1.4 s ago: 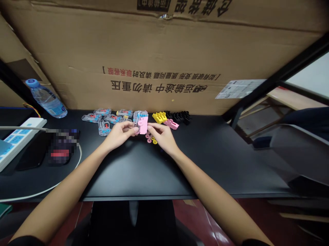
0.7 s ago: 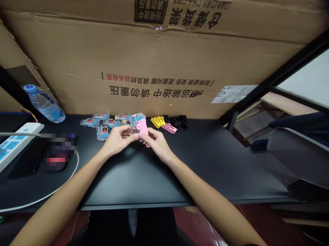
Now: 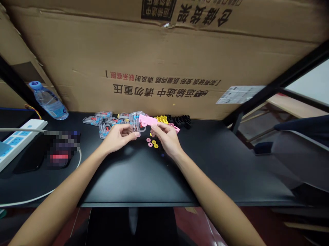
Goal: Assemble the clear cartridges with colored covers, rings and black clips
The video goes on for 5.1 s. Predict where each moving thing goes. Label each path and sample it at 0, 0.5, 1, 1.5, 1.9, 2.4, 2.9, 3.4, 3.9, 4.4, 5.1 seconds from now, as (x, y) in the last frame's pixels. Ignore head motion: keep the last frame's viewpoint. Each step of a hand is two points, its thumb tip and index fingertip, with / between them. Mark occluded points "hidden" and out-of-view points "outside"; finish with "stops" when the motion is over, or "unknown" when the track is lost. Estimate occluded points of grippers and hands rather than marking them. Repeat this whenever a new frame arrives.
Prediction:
clear cartridge with pink cover: (141, 122) (143, 123) (142, 122) (143, 125) (153, 118) (153, 120) (153, 121) (139, 121) (141, 121) (141, 121) (147, 122)
clear cartridge: (142, 120) (142, 120) (142, 120) (142, 120) (142, 120) (144, 120) (140, 138) (138, 142) (138, 143) (138, 147) (138, 147)
left hand: (143, 135)/(135, 138) (142, 135)/(132, 138) (142, 134)/(134, 137) (143, 135)/(135, 139) (134, 130)/(138, 130) (141, 131)/(145, 126) (141, 139)/(143, 135) (143, 144)/(140, 136) (143, 148)/(144, 134) (143, 147)/(141, 140) (141, 148)/(141, 137)
right hand: (149, 127)/(147, 131) (156, 124)/(154, 127) (147, 129)/(146, 133) (144, 133)/(144, 136) (153, 125)/(152, 132) unknown

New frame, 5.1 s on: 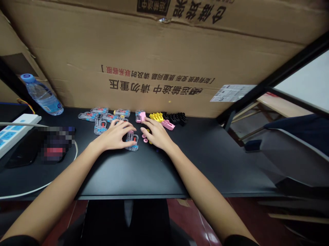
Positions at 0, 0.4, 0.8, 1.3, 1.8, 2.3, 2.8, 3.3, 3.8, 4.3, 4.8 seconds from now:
clear cartridge: (132, 141) (133, 141) (132, 137) (133, 131) (134, 135) (135, 139) (132, 140) stops
pink cover: (169, 125) (169, 125) (169, 125) (169, 125) (169, 125) (169, 125) (166, 123) (144, 122) (132, 125) (132, 128) (133, 128)
left hand: (136, 143)/(137, 133) (136, 149)/(136, 131) (136, 142)/(140, 125) (137, 134)/(136, 125) (136, 130)/(138, 122) (138, 147)/(139, 127) (136, 149)/(137, 135) (138, 135)/(140, 120) (133, 130)/(134, 121) (131, 129)/(133, 127) (135, 129)/(135, 127)
right hand: (142, 128)/(139, 122) (147, 126)/(143, 125) (136, 134)/(134, 135) (138, 133)/(134, 132) (139, 130)/(134, 125) (138, 132)/(134, 129) (164, 120)/(165, 123) (146, 124)/(147, 128) (144, 134)/(145, 134) stops

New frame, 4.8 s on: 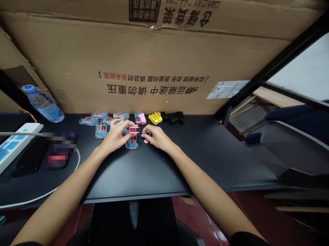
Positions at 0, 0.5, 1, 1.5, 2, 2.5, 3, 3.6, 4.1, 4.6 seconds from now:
pink ring: (146, 141) (146, 141) (146, 141) (146, 141) (146, 141) (146, 141) (146, 141) (144, 134) (140, 130) (139, 129)
left hand: (135, 131)/(135, 129) (137, 135)/(138, 129) (136, 136)/(137, 132) (132, 133)/(138, 132) (133, 135)/(139, 132) (136, 134)/(138, 128) (132, 127)/(131, 120) (133, 131)/(133, 117) (136, 133)/(136, 120) (136, 133)/(136, 121)
right hand: (142, 134)/(143, 134) (142, 129)/(138, 128) (140, 133)/(137, 131) (139, 134)/(139, 134) (139, 134)/(139, 133) (142, 131)/(141, 128) (144, 143)/(145, 142) (143, 133)/(142, 137) (138, 132)/(138, 131) (139, 130)/(142, 127)

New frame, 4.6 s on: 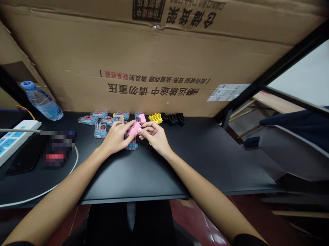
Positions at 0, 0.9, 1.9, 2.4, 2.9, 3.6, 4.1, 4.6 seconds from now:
clear cartridge: (132, 144) (132, 144) (138, 145) (140, 146) (132, 125) (133, 125) (134, 125) (137, 127)
pink cover: (135, 129) (134, 128) (150, 126) (152, 125) (143, 130) (143, 131) (144, 131) (145, 135)
left hand: (135, 133)/(136, 121) (135, 132)/(136, 122) (139, 150)/(138, 140) (144, 153)/(146, 146) (134, 124)/(135, 121) (136, 127)/(135, 119) (136, 129)/(134, 117) (138, 132)/(136, 118)
right hand: (139, 130)/(142, 127) (136, 130)/(137, 128) (143, 128)/(147, 121) (148, 124)/(148, 121) (142, 128)/(140, 133) (140, 127)/(141, 135) (141, 127)/(142, 134) (139, 131)/(139, 136)

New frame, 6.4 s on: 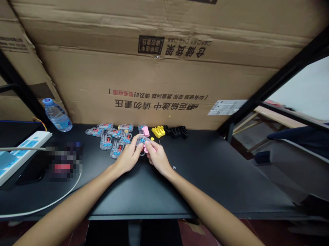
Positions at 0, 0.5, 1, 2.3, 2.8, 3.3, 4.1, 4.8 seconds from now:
pink cover: (147, 147) (145, 147) (147, 148) (145, 149) (146, 150) (146, 150) (152, 149) (153, 150)
left hand: (142, 143)/(143, 136) (142, 145)/(143, 138) (143, 144)/(144, 139) (142, 143)/(144, 136) (143, 144)/(145, 137) (142, 145)/(145, 137) (141, 149)/(144, 140) (140, 149)/(141, 143)
right hand: (144, 141)/(146, 149) (144, 140)/(146, 149) (144, 142)/(146, 150) (145, 142)/(143, 148) (144, 144)/(145, 150) (143, 144)/(146, 151) (141, 152)/(140, 144) (141, 154)/(138, 145)

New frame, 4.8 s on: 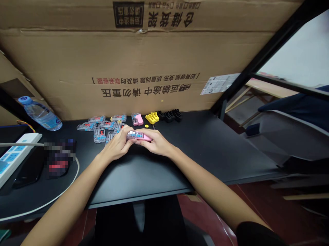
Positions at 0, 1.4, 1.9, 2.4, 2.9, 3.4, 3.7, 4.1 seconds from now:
clear cartridge: (135, 135) (131, 123) (132, 123) (133, 125) (132, 119) (130, 120) (131, 123) (132, 124)
pink cover: (146, 137) (141, 124) (140, 125) (140, 129) (143, 122) (136, 124) (137, 125) (137, 128)
left hand: (133, 138)/(133, 132) (131, 128)/(130, 129) (134, 130)/(132, 135) (135, 131)/(133, 135) (132, 128)/(130, 131) (133, 128)/(129, 134) (136, 130)/(128, 137) (134, 130)/(133, 134)
right hand: (135, 142)/(131, 135) (141, 127)/(140, 123) (140, 127)/(141, 129) (138, 128)/(139, 131) (141, 125)/(141, 127) (136, 132)/(135, 134) (136, 131)/(139, 137) (136, 132)/(140, 139)

